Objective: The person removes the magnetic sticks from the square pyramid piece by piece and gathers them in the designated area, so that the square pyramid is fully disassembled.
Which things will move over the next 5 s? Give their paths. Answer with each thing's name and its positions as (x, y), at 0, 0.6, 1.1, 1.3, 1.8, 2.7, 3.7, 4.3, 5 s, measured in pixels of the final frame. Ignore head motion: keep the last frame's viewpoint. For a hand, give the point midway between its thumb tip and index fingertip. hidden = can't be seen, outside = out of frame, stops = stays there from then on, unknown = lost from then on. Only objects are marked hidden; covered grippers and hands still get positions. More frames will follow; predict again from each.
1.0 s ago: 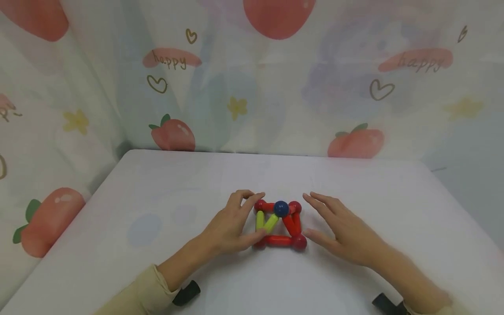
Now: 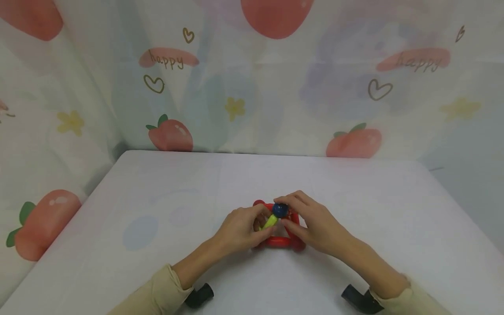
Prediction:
blue magnetic ball: (280, 210) (280, 210) (284, 206) (284, 206) (285, 209) (289, 197) (288, 196) (286, 199) (293, 193)
yellow-green magnetic stick: (270, 222) (270, 223) (265, 222) (265, 223) (266, 226) (268, 228) (268, 230) (264, 238) (264, 238)
red magnetic ball: (298, 245) (298, 245) (298, 245) (298, 245) (298, 245) (299, 255) (297, 259) stops
red magnetic ball: (258, 204) (258, 204) (258, 204) (258, 204) (258, 204) (266, 209) (267, 213) hidden hidden
red magnetic stick: (278, 242) (278, 242) (278, 242) (278, 242) (278, 242) (277, 250) (275, 253) stops
left hand: (281, 225) (280, 226) (276, 227) (275, 228) (276, 229) (279, 232) (280, 234) (284, 207) (284, 208)
right hand: (287, 213) (286, 214) (291, 211) (291, 210) (292, 212) (296, 198) (296, 196) (293, 198) (300, 195)

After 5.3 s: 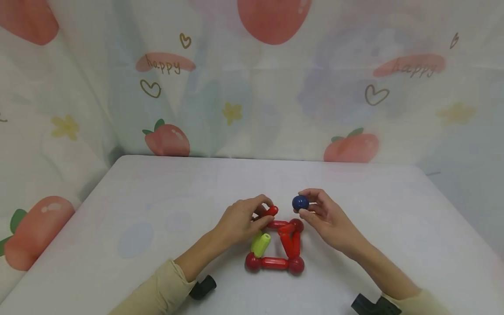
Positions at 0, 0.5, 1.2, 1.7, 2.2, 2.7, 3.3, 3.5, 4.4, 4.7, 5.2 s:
blue magnetic ball: (300, 203) (341, 203) (377, 202) (372, 204) (378, 207) stops
red magnetic stick: (271, 212) (270, 212) (270, 212) (269, 211) (270, 211) (268, 208) (255, 209) (251, 210) (243, 215) (243, 213) (232, 208)
yellow-green magnetic stick: (262, 244) (262, 244) (262, 244) (262, 244) (262, 244) (262, 244) (271, 244) (271, 244) (270, 240) (270, 235) (270, 232)
red magnetic stick: (288, 245) (288, 245) (288, 245) (288, 245) (288, 245) (288, 245) (297, 237) stops
red magnetic ball: (295, 265) (295, 265) (295, 265) (295, 265) (295, 265) (295, 265) (304, 256) stops
red magnetic ball: (253, 262) (253, 262) (253, 262) (253, 262) (253, 262) (253, 262) (265, 263) (265, 262) (262, 257) (260, 252) (261, 249)
red magnetic ball: hidden hidden hidden hidden hidden hidden (259, 223) (258, 224) (259, 219) (259, 215) (260, 213)
red magnetic stick: (274, 263) (274, 263) (274, 263) (274, 263) (274, 263) (274, 263) (285, 259) (285, 260) (283, 257) (282, 254) (282, 253)
yellow-green magnetic stick: (256, 243) (256, 243) (256, 243) (256, 243) (256, 243) (256, 243) (260, 241) (261, 241) (260, 236) (260, 232) (259, 229)
left hand: (281, 214) (280, 214) (280, 214) (280, 214) (280, 213) (278, 211) (264, 212) (260, 214) (254, 218) (254, 215) (243, 210)
right hand: (308, 205) (347, 202) (382, 200) (380, 202) (379, 199) (314, 251) (311, 256) (311, 256) (308, 258) stops

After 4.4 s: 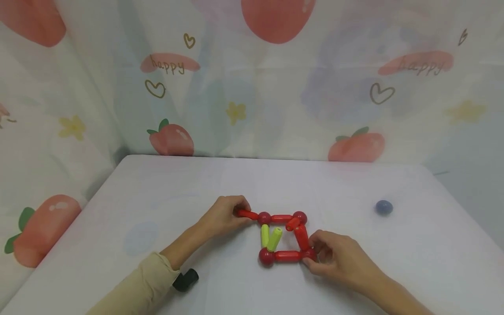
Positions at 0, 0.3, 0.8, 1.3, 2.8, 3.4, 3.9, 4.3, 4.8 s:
red magnetic stick: (247, 214) (247, 212) (237, 208) (206, 193) (201, 195) stops
yellow-green magnetic stick: (275, 240) (274, 234) (275, 232) (274, 232) (274, 232) (274, 233) (258, 233) (253, 234) (250, 234)
left hand: (259, 217) (258, 215) (248, 209) (218, 194) (256, 206) (290, 228) (267, 230) (262, 233) (260, 234)

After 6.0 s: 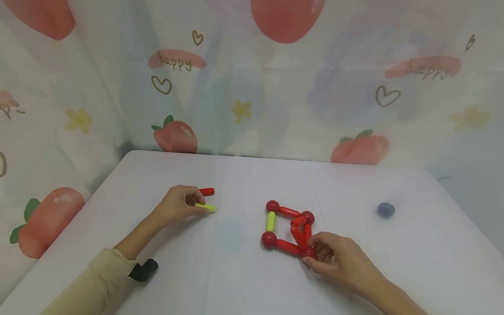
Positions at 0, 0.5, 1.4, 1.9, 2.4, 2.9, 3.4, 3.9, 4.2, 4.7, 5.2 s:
red magnetic stick: (299, 238) (299, 238) (294, 241) (289, 247) (288, 252) (257, 236) (205, 214) stops
red magnetic stick: (298, 221) (298, 221) (296, 222) (295, 223) (295, 223) (295, 223) (295, 223) (295, 223) (292, 224) (281, 232) (278, 236)
red magnetic ball: (269, 240) (269, 240) (265, 238) (265, 239) (264, 240) (264, 242) (264, 242) (264, 242) (263, 245) (265, 270) (270, 277)
red magnetic ball: (272, 207) (272, 207) (270, 207) (270, 208) (270, 208) (270, 208) (270, 208) (270, 208) (265, 211) (247, 231) (249, 241)
red magnetic ball: (308, 218) (308, 218) (305, 218) (306, 220) (306, 220) (306, 220) (306, 220) (306, 220) (302, 220) (282, 222) (275, 224)
red magnetic stick: (309, 232) (309, 232) (305, 233) (304, 235) (304, 235) (304, 235) (304, 235) (304, 235) (302, 236) (292, 240) (290, 240)
red magnetic stick: (288, 248) (288, 248) (285, 247) (285, 248) (284, 249) (284, 250) (284, 250) (284, 250) (283, 252) (285, 264) (288, 266)
red magnetic stick: (290, 213) (290, 213) (287, 213) (287, 214) (287, 214) (287, 214) (287, 214) (287, 214) (283, 215) (265, 227) (262, 232)
yellow-green magnetic stick: (271, 221) (271, 221) (265, 230) (269, 221) (269, 221) (269, 221) (269, 221) (269, 221) (265, 227) (256, 250) (257, 260)
left hand: (214, 209) (214, 205) (293, 237) (301, 250) (299, 251) (265, 235) (214, 217) (211, 216) (211, 217) (217, 216) (273, 232)

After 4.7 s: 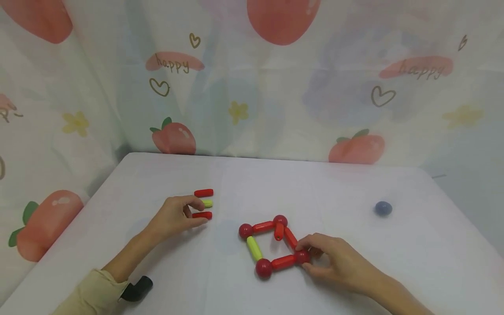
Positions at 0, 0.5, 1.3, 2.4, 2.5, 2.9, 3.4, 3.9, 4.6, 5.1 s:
red magnetic stick: (279, 231) (276, 235) (272, 223) (255, 229) (255, 230) (253, 243) (241, 245) (208, 215) (176, 194) (186, 193)
red magnetic ball: (303, 257) (303, 255) (311, 251) (311, 250) (311, 250) (312, 252) stops
red magnetic ball: (264, 269) (268, 276) (287, 283) (292, 288) (296, 291) (316, 300) stops
red magnetic ball: (246, 231) (247, 240) (250, 257) (251, 265) (253, 270) (269, 300) (266, 297) stops
red magnetic ball: (280, 221) (274, 223) (278, 227) (273, 232) (273, 234) (271, 250) stops
red magnetic stick: (291, 239) (288, 239) (293, 240) (292, 242) (292, 244) (291, 252) stops
red magnetic stick: (283, 262) (286, 264) (300, 265) (302, 268) (303, 269) (314, 274) stops
red magnetic stick: (263, 227) (260, 232) (263, 243) (263, 247) (264, 251) (269, 274) stops
yellow-green magnetic stick: (254, 249) (255, 259) (268, 270) (271, 276) (274, 280) (293, 300) stops
left hand: (216, 216) (271, 231) (286, 226) (267, 231) (267, 232) (265, 245) (253, 246) (221, 217) (188, 194) (198, 192)
right hand: (307, 258) (309, 255) (318, 252) (316, 251) (316, 252) stops

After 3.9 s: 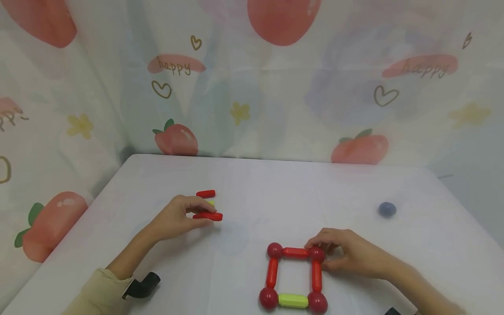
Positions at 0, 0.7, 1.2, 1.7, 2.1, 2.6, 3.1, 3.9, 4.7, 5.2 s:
red magnetic stick: (209, 216) (178, 195) (189, 194) stops
red magnetic ball: (317, 255) (316, 256) (316, 256) (317, 256) (316, 257) (307, 259) (305, 260) (327, 237) (401, 224) (395, 224)
red magnetic ball: (317, 303) (317, 303) (317, 303) (317, 303) (317, 303) (287, 303) (281, 303) (287, 291) (288, 293) (298, 292)
red magnetic ball: (269, 298) (269, 298) (269, 298) (269, 298) (269, 298) (243, 283) (239, 282) (240, 289) (241, 288) (251, 291)
red magnetic stick: (295, 253) (295, 253) (295, 253) (295, 253) (295, 253) (287, 251) (279, 245) (273, 241) (273, 238) (272, 229)
red magnetic stick: (317, 277) (317, 277) (317, 277) (317, 277) (317, 277) (298, 279) (295, 281) (293, 269) (295, 271) (303, 269)
red magnetic stick: (272, 272) (272, 272) (272, 272) (272, 272) (272, 272) (258, 271) (245, 270) (245, 272) (249, 270) (257, 267)
yellow-green magnetic stick: (293, 300) (293, 300) (293, 300) (293, 300) (293, 300) (264, 292) (259, 292) (264, 290) (265, 291) (275, 292)
left hand: (223, 218) (190, 195) (200, 193) (198, 194) (247, 210) (297, 252) (292, 248) (286, 244) (287, 239) (284, 230)
right hand: (322, 256) (320, 257) (320, 257) (322, 258) (320, 258) (310, 260) (310, 262) (332, 236) (403, 222) (405, 219)

